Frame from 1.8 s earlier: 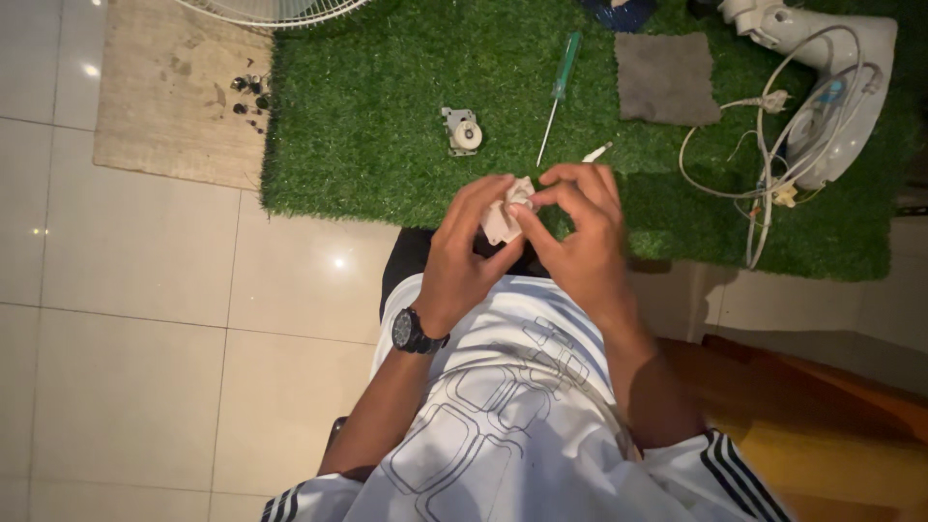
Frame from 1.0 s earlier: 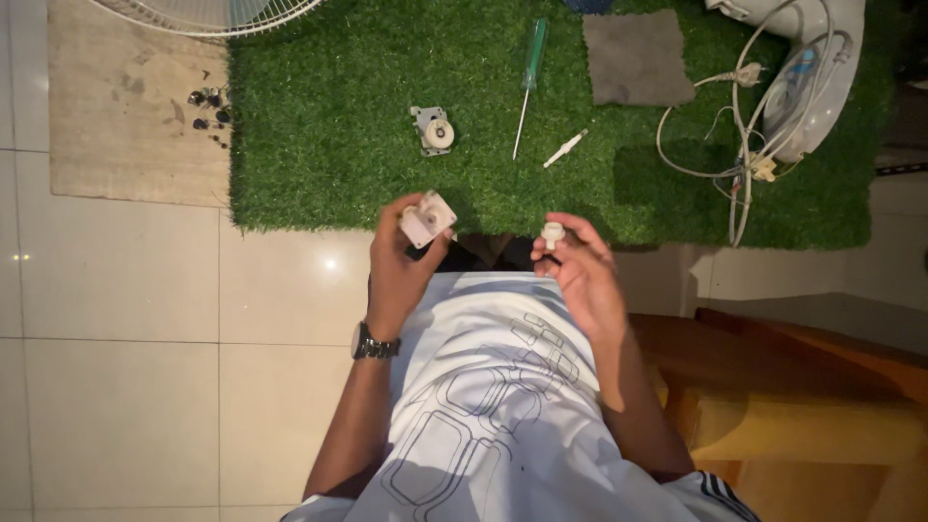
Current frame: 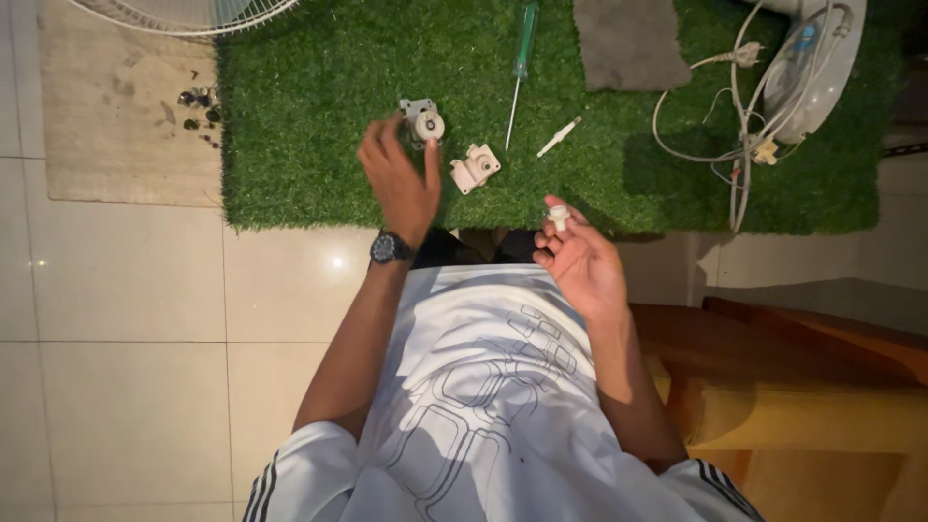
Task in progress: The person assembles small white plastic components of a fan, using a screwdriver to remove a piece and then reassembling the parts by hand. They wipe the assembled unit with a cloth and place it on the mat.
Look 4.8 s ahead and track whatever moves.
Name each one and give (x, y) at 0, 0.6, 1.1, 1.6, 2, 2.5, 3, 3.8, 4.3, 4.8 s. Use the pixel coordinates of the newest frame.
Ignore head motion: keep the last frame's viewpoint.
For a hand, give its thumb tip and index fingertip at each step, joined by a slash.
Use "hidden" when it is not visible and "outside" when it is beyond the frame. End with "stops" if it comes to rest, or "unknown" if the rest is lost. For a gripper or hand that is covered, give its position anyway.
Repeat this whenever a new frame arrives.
small white plastic gear: (558, 218) (565, 216) (579, 211) (578, 212) (560, 214) (519, 198) (525, 206) (556, 226) (528, 235) (531, 251)
metal bracket with white wheel: (422, 122) (422, 122) (416, 124) (441, 132) (484, 186) (491, 208) (493, 204) (478, 264) (464, 270) (455, 279)
left hand: (436, 142)/(401, 115) (509, 133)/(504, 117) (432, 127)/(397, 127) (450, 150)/(435, 123) (464, 192)/(478, 143) (460, 194)/(505, 169) (485, 214)/(503, 175) (522, 291)/(512, 214) (521, 292)/(501, 191) (521, 294)/(502, 188)
right hand: (574, 221)/(549, 201) (577, 228)/(574, 216) (595, 217)/(578, 212) (591, 221)/(572, 206) (573, 218)/(559, 199) (520, 219)/(541, 187) (522, 221)/(539, 191) (562, 245)/(566, 205) (535, 251)/(530, 225) (535, 250)/(534, 236)

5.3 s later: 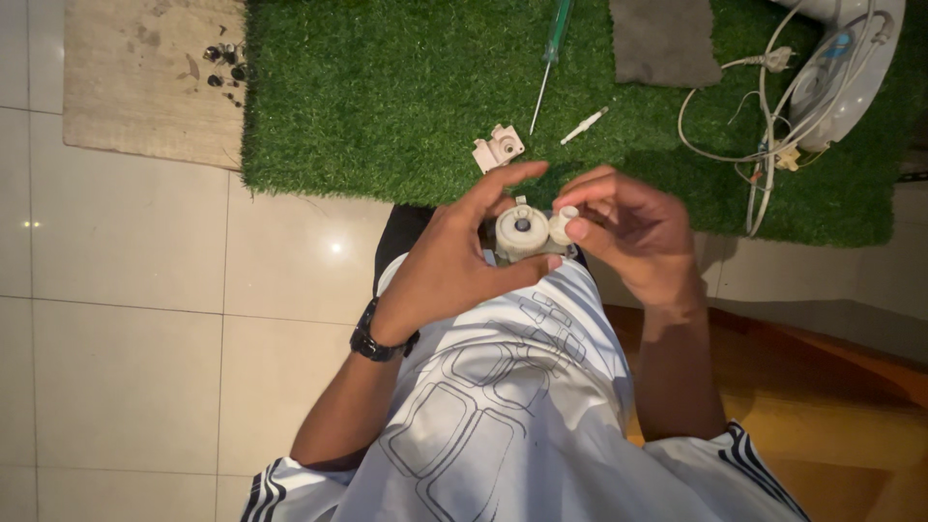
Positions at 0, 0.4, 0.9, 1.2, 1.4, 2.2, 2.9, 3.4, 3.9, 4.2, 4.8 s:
cream plastic gearbox housing: (497, 148) (497, 148) (497, 148) (520, 141) (543, 120) hidden hidden hidden hidden hidden (580, 90)
small white plastic gear: (564, 225) (642, 165) (615, 171) (606, 171) (615, 165) (795, 10) (713, 64) (719, 57) (685, 66) (674, 54) (519, 3)
metal bracket with white wheel: (526, 232) (453, 135) (454, 112) stops
left hand: (547, 275)/(540, 173) (464, 145)/(440, 102) (504, 132)/(485, 88) (512, 167)/(503, 120) (546, 146)/(517, 104) (718, 47)/outside (701, 120)/outside (698, 103)/outside (678, 90)/(703, 3) (675, 72)/outside (511, 15)/outside
right hand: (571, 230)/(569, 207) (664, 160)/(648, 143) (621, 181)/(622, 159) (615, 180)/(606, 157) (626, 175)/(620, 159) (833, 22)/outside (726, 73)/(773, 46) (731, 68)/(793, 47) (690, 89)/(738, 11) (682, 76)/outside (612, 60)/outside

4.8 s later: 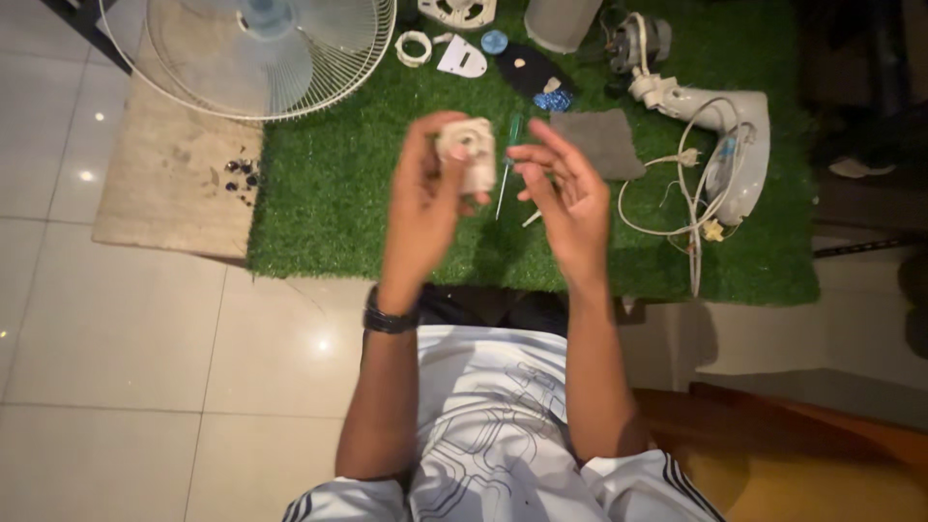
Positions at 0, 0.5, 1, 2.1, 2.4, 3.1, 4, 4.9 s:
cream plastic gearbox housing: (468, 154) (379, 185) (395, 179) (451, 187) (464, 181) (474, 180) (479, 180) (473, 171)
small white plastic gear: (467, 144) (375, 175) (392, 168) (451, 176) (464, 172) hidden hidden hidden
white shaft with metal tip: (534, 218) (534, 218) (534, 218) (530, 210) (541, 176) (493, 190) (485, 182) (480, 177)
left hand: (462, 150)/(464, 122) (373, 179)/(368, 158) (383, 172)/(384, 155) (453, 194)/(446, 160) (456, 189)/(456, 154) (474, 197)/(475, 159) (473, 196)/(482, 172) (465, 188)/(470, 161)
right hand: (529, 174)/(535, 136) (450, 219)/(460, 198) (412, 232)/(418, 201) (520, 220)/(531, 231) (535, 192)/(532, 201) (501, 207)/(503, 209) (496, 199)/(490, 206) (492, 193)/(494, 203)

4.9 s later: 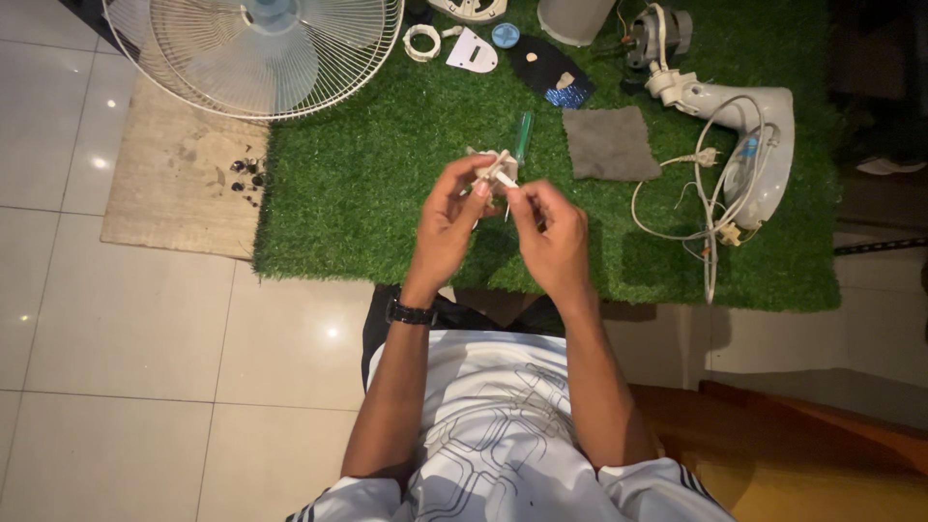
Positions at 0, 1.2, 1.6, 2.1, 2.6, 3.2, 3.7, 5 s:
cream plastic gearbox housing: (494, 170) (505, 193) (503, 192) (478, 169) (484, 176) (504, 182) (489, 175) (493, 177)
white shaft with metal tip: (505, 180) hidden (529, 209) (528, 191) (553, 185) (531, 196) (505, 183) (504, 185)
left hand: (486, 187)/(491, 157) (511, 225)/(494, 152) (511, 220)/(504, 165) (477, 188)/(477, 147) (451, 172)/(487, 155) (487, 195)/(501, 171) (479, 188)/(491, 165) (495, 197)/(492, 153)
right hand: (514, 193)/(516, 202) (534, 192)/(519, 227) (541, 192)/(515, 214) (536, 194)/(535, 210) (547, 186)/(554, 180) (517, 203)/(524, 188) (517, 202)/(521, 197) (516, 197)/(517, 208)

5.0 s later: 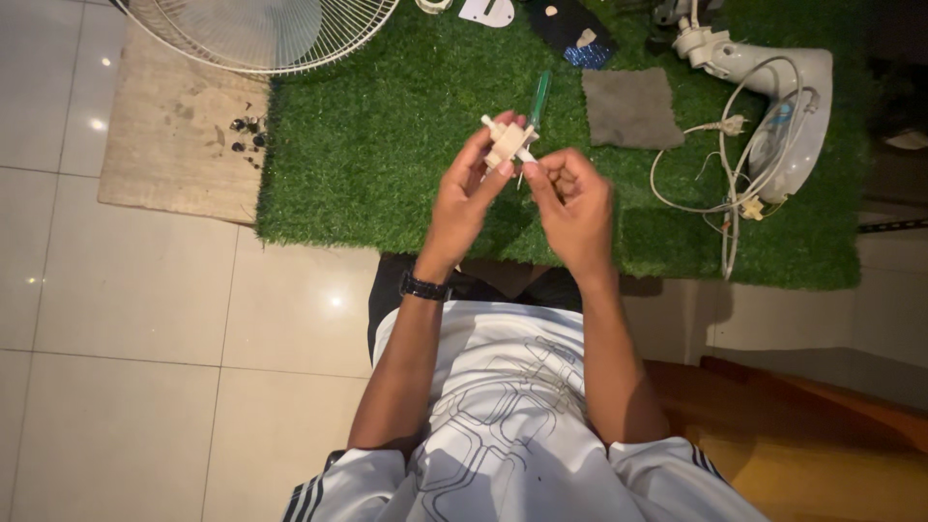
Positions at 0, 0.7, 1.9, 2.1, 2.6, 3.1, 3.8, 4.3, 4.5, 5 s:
cream plastic gearbox housing: (508, 144) (482, 143) (471, 147) (457, 152) (482, 170) (483, 155) (502, 163) (529, 190) (545, 196) (534, 184)
small white plastic gear: hidden hidden (467, 137) (455, 140) (482, 160) hidden hidden hidden hidden hidden
white shaft with metal tip: (522, 152) (516, 156) (574, 146) (556, 153) (516, 171) (509, 166) (479, 149) (518, 176) (541, 185) (531, 173)
left hand: (509, 166)/(507, 117) (473, 148)/(479, 118) (440, 141)/(469, 120) (427, 144)/(456, 124) (455, 158)/(479, 150) (467, 161)/(473, 134) (496, 176)/(498, 139) (531, 214)/(533, 158) (551, 226)/(553, 167) (557, 211)/(529, 132)
right hand: (531, 166)/(532, 177) (531, 174)/(539, 168) (573, 150)/(581, 144) (549, 159)/(545, 139) (511, 176)/(520, 161) (521, 178)/(523, 177) (519, 176)/(517, 181) (543, 193)/(532, 177) (561, 189)/(539, 185) (562, 190)/(545, 172)

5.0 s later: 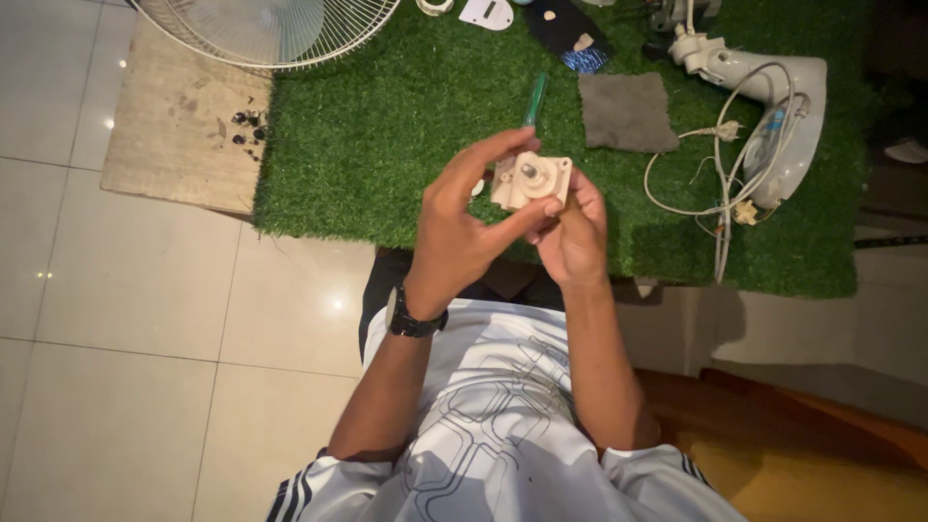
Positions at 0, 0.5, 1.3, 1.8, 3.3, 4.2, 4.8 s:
cream plastic gearbox housing: (531, 181) (445, 130) (422, 180) (444, 179) (504, 199) (515, 214) (516, 218)
metal bracket with white wheel: hidden (468, 178) (468, 178) (473, 178) (527, 199) (526, 207) (525, 214)
white shaft with metal tip: (529, 171) (533, 162) (542, 163) stops
left hand: (552, 208)/(526, 129) (448, 141)/(440, 115) (397, 169)/(425, 158) (422, 167)/(437, 151) (500, 208)/(492, 158) (515, 226)/(508, 166) (520, 235)/(513, 169)
right hand: (559, 189)/(543, 170) (559, 171)/(552, 176) (518, 192)/(539, 169) (466, 195)/(473, 164) (519, 248)/(548, 173) (521, 259)/(552, 183) (533, 260)/(554, 191)

